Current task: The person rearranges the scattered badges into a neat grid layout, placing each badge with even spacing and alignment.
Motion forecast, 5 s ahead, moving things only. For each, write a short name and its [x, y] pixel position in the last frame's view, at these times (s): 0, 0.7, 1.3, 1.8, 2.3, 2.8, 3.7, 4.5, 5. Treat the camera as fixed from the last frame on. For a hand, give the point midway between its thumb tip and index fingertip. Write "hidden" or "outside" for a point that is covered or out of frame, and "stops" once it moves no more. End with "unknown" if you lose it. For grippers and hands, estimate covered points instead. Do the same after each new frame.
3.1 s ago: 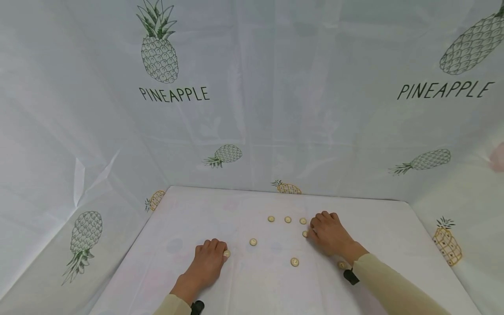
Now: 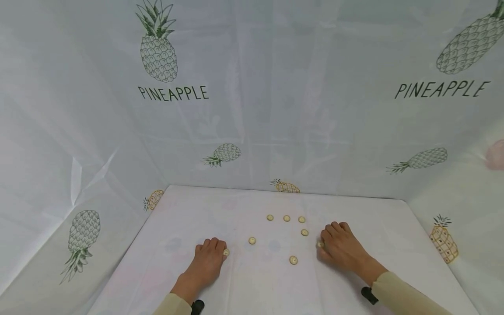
small round gold badge: [320, 244] [303, 233] [289, 230] stops
right hand: [326, 246] [310, 235] [295, 233] [293, 234] [293, 234] [294, 233] [341, 252] [341, 265] [343, 264]

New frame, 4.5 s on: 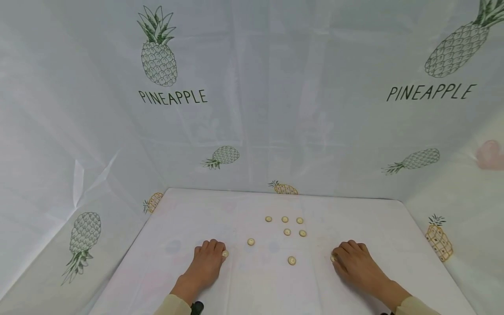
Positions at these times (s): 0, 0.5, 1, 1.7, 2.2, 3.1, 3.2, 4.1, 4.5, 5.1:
small round gold badge: [333, 258] [334, 258] [333, 257] [334, 252] [333, 258] [323, 247] [318, 245] [284, 231] [271, 230] [267, 230]
right hand: [339, 264] [340, 264] [339, 263] [339, 259] [338, 264] [330, 249] [326, 246] [290, 233] [277, 232] [272, 235]

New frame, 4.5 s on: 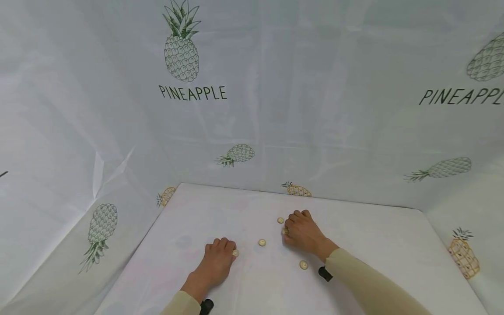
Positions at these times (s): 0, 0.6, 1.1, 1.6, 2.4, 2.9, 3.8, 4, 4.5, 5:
small round gold badge: [303, 264] [303, 264] [303, 264] [303, 264] [303, 264] [303, 265] [305, 264] [305, 263] [314, 256] [323, 252]
right hand: [290, 234] [285, 237] [285, 237] [294, 235] [313, 259] [306, 269] [308, 269] [308, 269] [319, 262] [329, 258]

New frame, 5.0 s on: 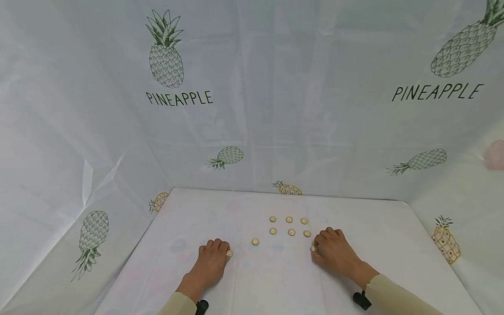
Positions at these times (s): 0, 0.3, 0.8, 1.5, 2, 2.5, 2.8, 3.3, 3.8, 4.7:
right hand: [319, 253] [315, 253] [315, 252] [313, 251] [290, 240] [258, 242] [256, 244] [258, 244] stops

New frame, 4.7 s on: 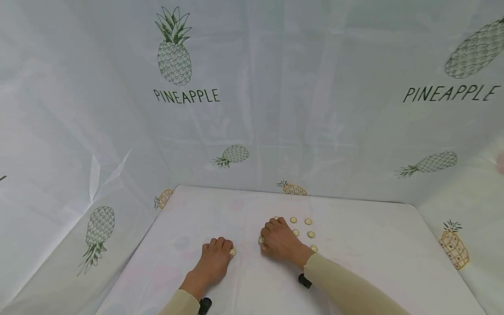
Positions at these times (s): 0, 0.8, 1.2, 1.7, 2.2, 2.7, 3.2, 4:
small round gold badge: [261, 240] [303, 241] [300, 247] stops
small round gold badge: [232, 252] [232, 252] [232, 252] [232, 252] [232, 252] [233, 251] [234, 251] [271, 244]
left hand: [232, 258] [232, 258] [232, 259] [232, 258] [232, 258] [232, 257] [233, 255] [270, 249]
right hand: [266, 244] [307, 245] [306, 252] [302, 253] stops

